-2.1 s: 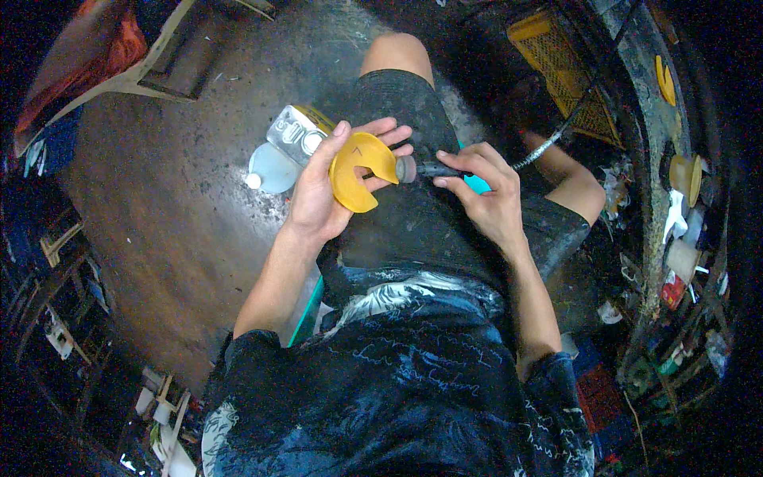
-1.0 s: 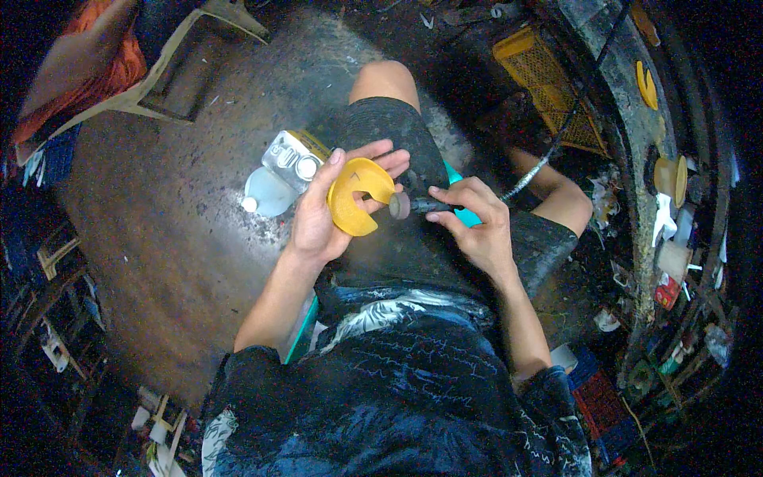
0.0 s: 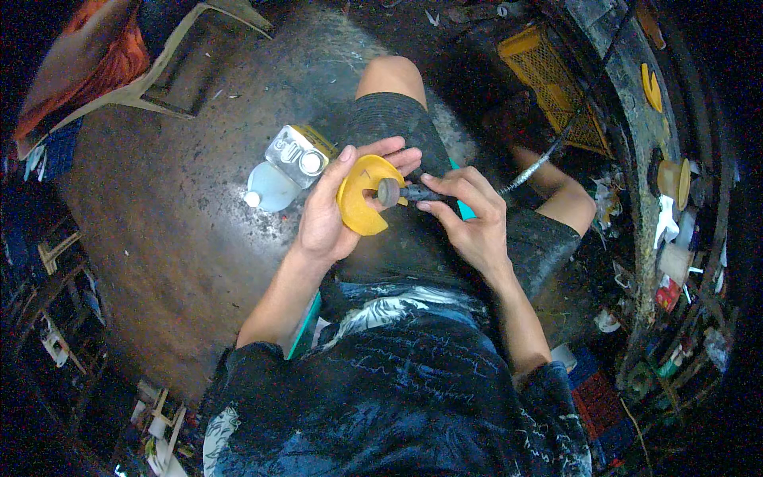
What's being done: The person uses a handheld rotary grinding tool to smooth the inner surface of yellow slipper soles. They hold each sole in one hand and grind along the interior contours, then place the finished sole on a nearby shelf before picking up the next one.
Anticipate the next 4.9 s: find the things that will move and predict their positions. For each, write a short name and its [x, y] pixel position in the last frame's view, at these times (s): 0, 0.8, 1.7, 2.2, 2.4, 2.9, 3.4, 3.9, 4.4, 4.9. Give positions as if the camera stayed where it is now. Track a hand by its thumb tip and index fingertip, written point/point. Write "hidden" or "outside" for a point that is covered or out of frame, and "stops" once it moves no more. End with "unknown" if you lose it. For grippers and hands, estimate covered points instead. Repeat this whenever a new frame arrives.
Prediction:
yellow horseshoe-shaped sole piece: [365, 192] [361, 191] [366, 192] [366, 191] [367, 190] [349, 177] [344, 175] [346, 173] [360, 177] [368, 181]
handheld rotary grinder with flexible shaft: [418, 193] [415, 189] [410, 190] [404, 195] [411, 206] [425, 209] [427, 206] [431, 195] [424, 184] [417, 197]
left hand: [344, 143]/[397, 141] [339, 140]/[397, 138] [344, 142]/[401, 139] [345, 139]/[404, 140] [343, 139]/[404, 139] [302, 137]/[368, 108] [290, 147]/[355, 105] [301, 163]/[348, 132] [322, 181]/[368, 145] [335, 187]/[378, 148]
right hand: [426, 208]/[430, 180] [417, 202]/[421, 173] [418, 206]/[423, 175] [411, 212]/[412, 181] [416, 220]/[416, 188] [428, 225]/[429, 195] [430, 223]/[435, 190] [436, 211]/[443, 180] [427, 201]/[436, 172] [422, 215]/[428, 185]

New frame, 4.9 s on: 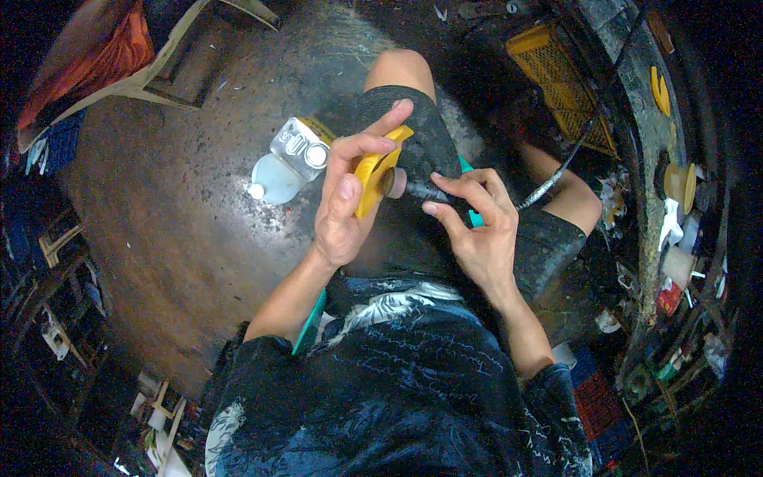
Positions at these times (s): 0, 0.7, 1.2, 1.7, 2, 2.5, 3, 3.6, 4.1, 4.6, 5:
yellow horseshoe-shaped sole piece: [378, 173] [365, 162] [462, 61] [657, 65] stops
yellow horseshoe-shaped sole piece: [659, 91] [659, 91] [659, 91] [659, 91] [657, 86] [509, 38] [362, 143] [364, 168] [377, 161] [379, 162] [384, 167]
handheld rotary grinder with flexible shaft: [426, 191] [413, 202] [452, 169] [449, 168] [446, 161] [451, 172] [462, 195] [464, 192] [437, 170] [434, 170] [440, 170]
left hand: [344, 179]/[388, 140] [316, 169]/[353, 125] [456, 49]/[462, 35] [639, 99]/[641, 74] [646, 82]/[645, 69] [510, 6]/outside [335, 115]/[373, 107] [330, 155]/[373, 125] [352, 163]/[376, 117] [355, 163]/[379, 117] [365, 177]/[388, 120]
right hand: [429, 210]/[437, 179] [422, 219]/[428, 188] [457, 178]/[471, 160] [442, 175]/[451, 157] [438, 174]/[447, 155] [452, 180]/[462, 162] [460, 206]/[470, 184] [462, 204]/[473, 181] [439, 183]/[450, 161] stops

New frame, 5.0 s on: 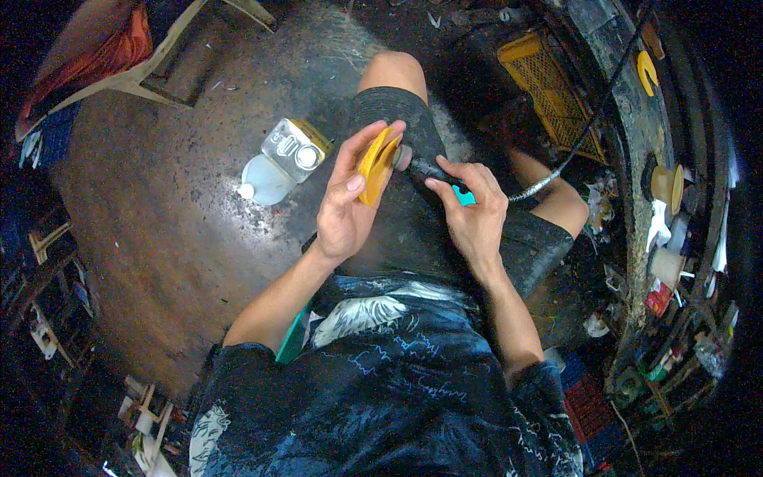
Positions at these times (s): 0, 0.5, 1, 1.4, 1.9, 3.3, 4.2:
handheld rotary grinder with flexible shaft: [430, 172] [430, 176] [429, 180] [415, 191] [411, 202] [436, 180] [430, 173]
left hand: [358, 176]/[381, 122] [356, 181]/[381, 121] [352, 191]/[376, 119] [363, 197]/[376, 117] [362, 200]/[379, 116] [339, 145]/[374, 119] [342, 151]/[375, 116]
right hand: [430, 184]/[441, 163] [430, 189]/[440, 169] [429, 198]/[440, 176] [418, 205]/[427, 182] [413, 213]/[424, 188] [439, 193]/[451, 171] [431, 188]/[441, 166]

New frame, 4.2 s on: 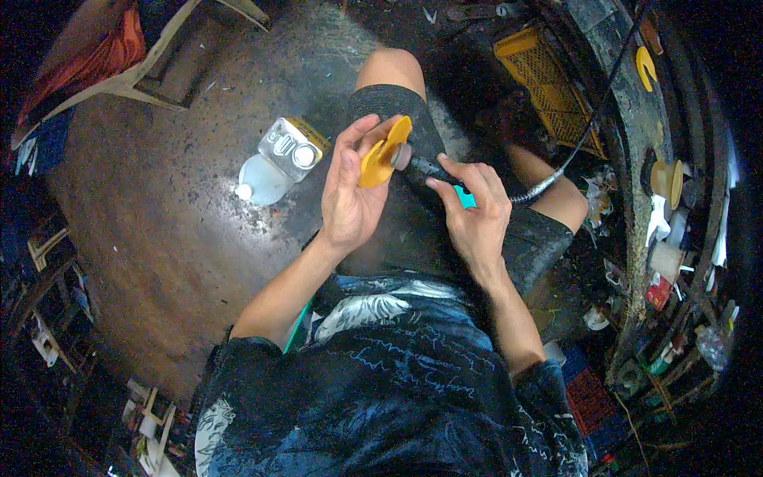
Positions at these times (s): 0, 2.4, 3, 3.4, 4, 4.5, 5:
yellow horseshoe-shaped sole piece: [381, 154] [344, 208] [355, 216] [368, 174] [370, 167] [374, 166] [379, 169]
handheld rotary grinder with flexible shaft: [429, 171] [466, 190] [467, 194] [451, 189] [423, 163] [421, 173] [424, 182]
left hand: [341, 150]/[373, 114] [305, 164]/[349, 158] [320, 177]/[372, 180] [351, 140]/[386, 145] [368, 130]/[393, 146] [366, 132]/[396, 143] [368, 145]/[403, 143]
right hand: [431, 185]/[441, 163] [464, 204]/[478, 180] [463, 206]/[477, 184] [450, 203]/[460, 178] [424, 174]/[432, 150] [423, 186]/[430, 162] [425, 193]/[434, 169]

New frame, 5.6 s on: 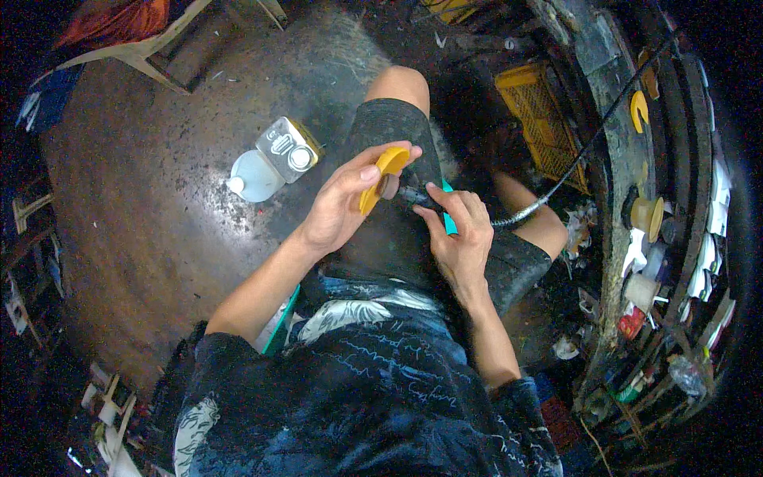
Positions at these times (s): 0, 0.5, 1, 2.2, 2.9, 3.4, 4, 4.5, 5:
yellow horseshoe-shaped sole piece: [383, 176] [385, 177] [383, 175] [381, 174] [362, 162] [363, 163] [365, 163] [370, 171] [373, 170]
handheld rotary grinder with flexible shaft: [417, 197] [424, 195] [419, 193] [416, 194] [415, 194] [417, 201] [407, 211] [420, 201] [404, 215]
left hand: [372, 166]/[408, 145] [368, 176]/[411, 138] [366, 179]/[405, 133] [361, 171]/[402, 136] [326, 166]/[377, 114] [327, 165]/[380, 115] [322, 157]/[380, 113] [331, 159]/[388, 120] [334, 156]/[392, 124]
right hand: [419, 208]/[430, 188] [423, 211]/[437, 187] [424, 208]/[435, 185] [421, 209]/[431, 186] [419, 207]/[431, 184] [420, 214]/[430, 190] [407, 224]/[419, 198] [422, 214]/[434, 191] [411, 228]/[419, 202]

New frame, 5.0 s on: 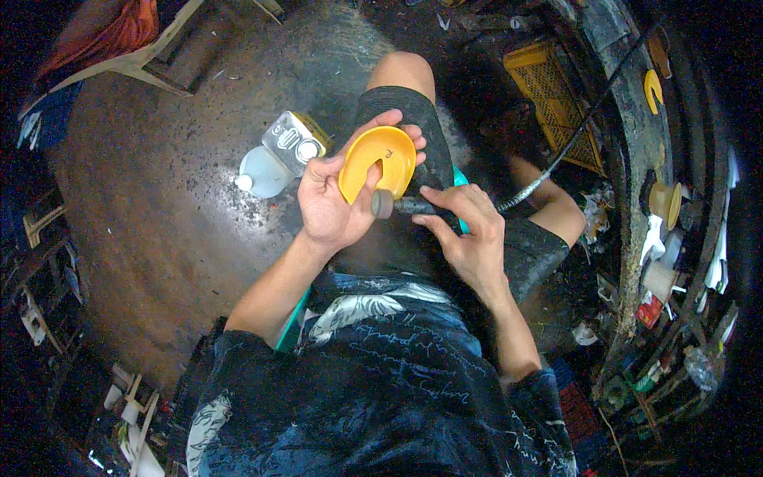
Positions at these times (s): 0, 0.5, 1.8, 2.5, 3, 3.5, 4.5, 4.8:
yellow horseshoe-shaped sole piece: [378, 162] [376, 161] [381, 170] [371, 138] [394, 135] [400, 141] stops
handheld rotary grinder with flexible shaft: [414, 206] [415, 213] [432, 184] [445, 182] [444, 149] [434, 156] [425, 183] [422, 191]
left hand: [335, 150]/[395, 113] [337, 148]/[395, 113] [341, 153]/[407, 120] [328, 116]/[373, 89] [349, 111]/[408, 74] [356, 116]/[416, 88] stops
right hand: [422, 219]/[428, 192] [420, 226]/[425, 197] [432, 198]/[444, 175] [444, 199]/[455, 172] [440, 171]/[455, 129] [449, 179]/[445, 131] [426, 200]/[433, 161] [425, 206]/[429, 168]

